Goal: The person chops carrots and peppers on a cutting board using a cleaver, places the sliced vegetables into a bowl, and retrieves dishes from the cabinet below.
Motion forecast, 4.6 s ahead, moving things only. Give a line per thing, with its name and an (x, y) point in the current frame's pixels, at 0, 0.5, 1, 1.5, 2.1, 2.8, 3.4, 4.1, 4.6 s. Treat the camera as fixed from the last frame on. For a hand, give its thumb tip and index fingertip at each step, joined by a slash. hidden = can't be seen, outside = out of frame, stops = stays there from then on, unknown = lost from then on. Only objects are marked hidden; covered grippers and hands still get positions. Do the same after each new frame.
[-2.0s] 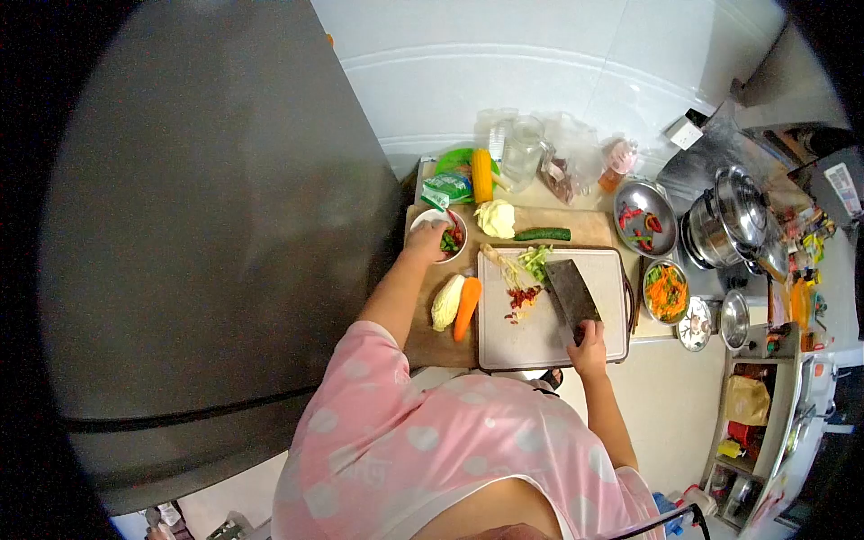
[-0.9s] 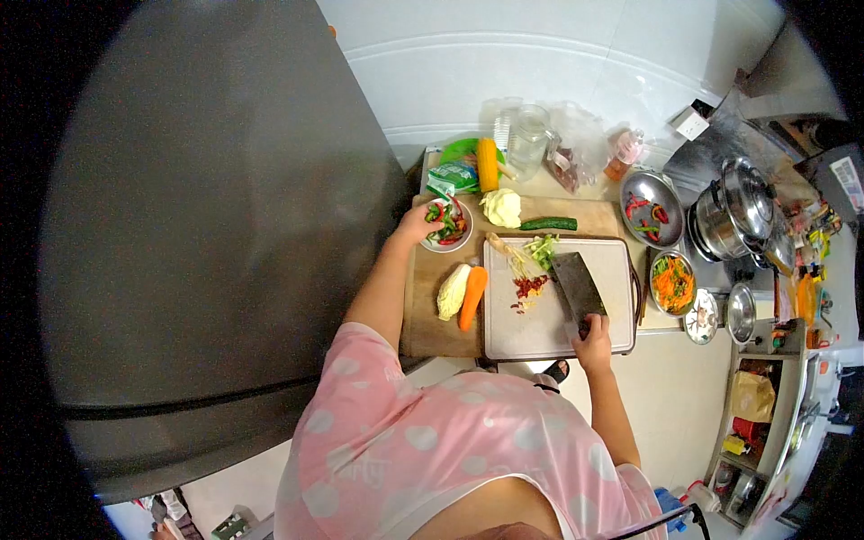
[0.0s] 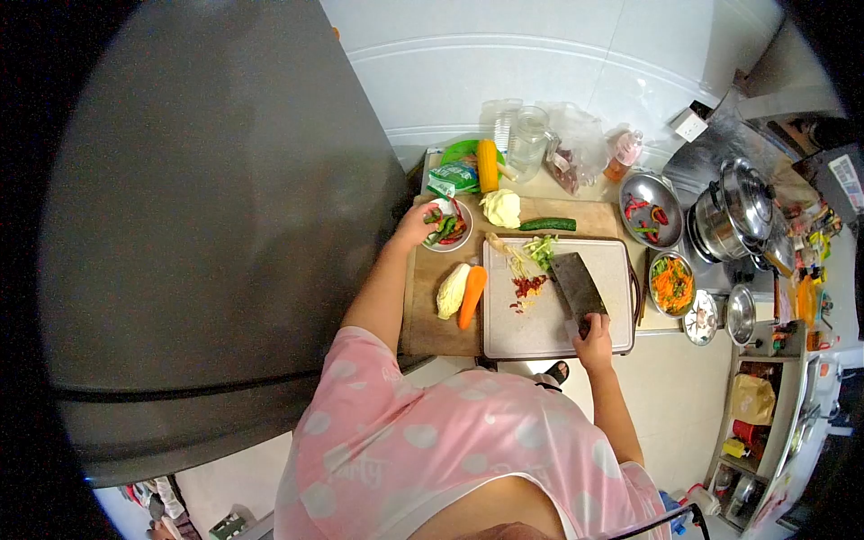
cleaver: (579, 289) (579, 289) (589, 284) (589, 273) (587, 278) (632, 311) (638, 314) (622, 317) (605, 312)
green chili pepper: hidden hidden hidden hidden hidden (594, 303) (602, 294) (597, 320) (596, 321)
red-green chili pepper: hidden hidden hidden hidden (448, 204) (602, 289) (598, 286) stops
slender green chili pepper: hidden hidden hidden hidden (458, 205) (617, 289) stops
left hand: (438, 224)/(437, 207) (448, 233)/(451, 216) (449, 231)/(451, 216) (451, 224)/(451, 211) (450, 212)/(439, 202) (598, 286)/(604, 274) (595, 297)/(600, 288) (590, 325)/(595, 320) (589, 329)/(594, 322)
right hand: (580, 337)/(589, 318) (578, 339)/(586, 319) (589, 332)/(597, 312) (595, 322)/(603, 301) (595, 324)/(601, 307) (632, 354)/(640, 338) (647, 353)/(652, 340) (639, 348)/(641, 332) (631, 337)/(629, 325)

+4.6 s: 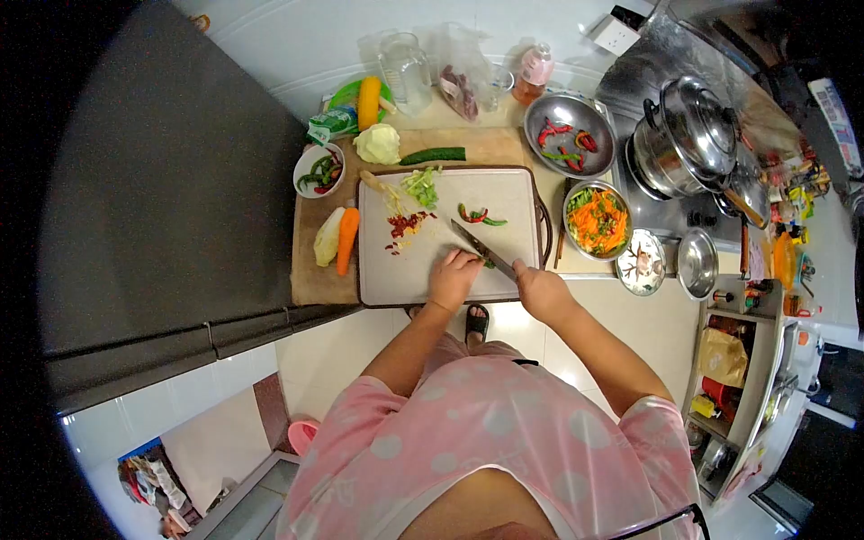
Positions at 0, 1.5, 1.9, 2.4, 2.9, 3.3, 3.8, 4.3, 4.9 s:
cleaver: (486, 251) (469, 247) (478, 251) (476, 242) (505, 281) (517, 261) (475, 254) stops
green chili pepper: (483, 262) (488, 255) (495, 255) hidden hidden hidden (497, 239) stops
red-green chili pepper: (471, 216) (471, 216) (471, 216) (471, 216) (474, 218) (470, 247) (473, 261) stops
left hand: (476, 271)/(482, 263) (475, 269)/(474, 265) (473, 268)/(472, 265) (471, 265)/(469, 262) (466, 207)/(457, 201) (465, 250)/(467, 243) (470, 270)/(473, 264) stops
right hand: (522, 282)/(519, 266) (503, 284)/(500, 269) (506, 283)/(507, 267) (504, 276)/(506, 262) (527, 311)/(526, 302) (532, 293)/(533, 279) (519, 283)/(512, 271) (509, 276)/(503, 261) (500, 285)/(500, 272)

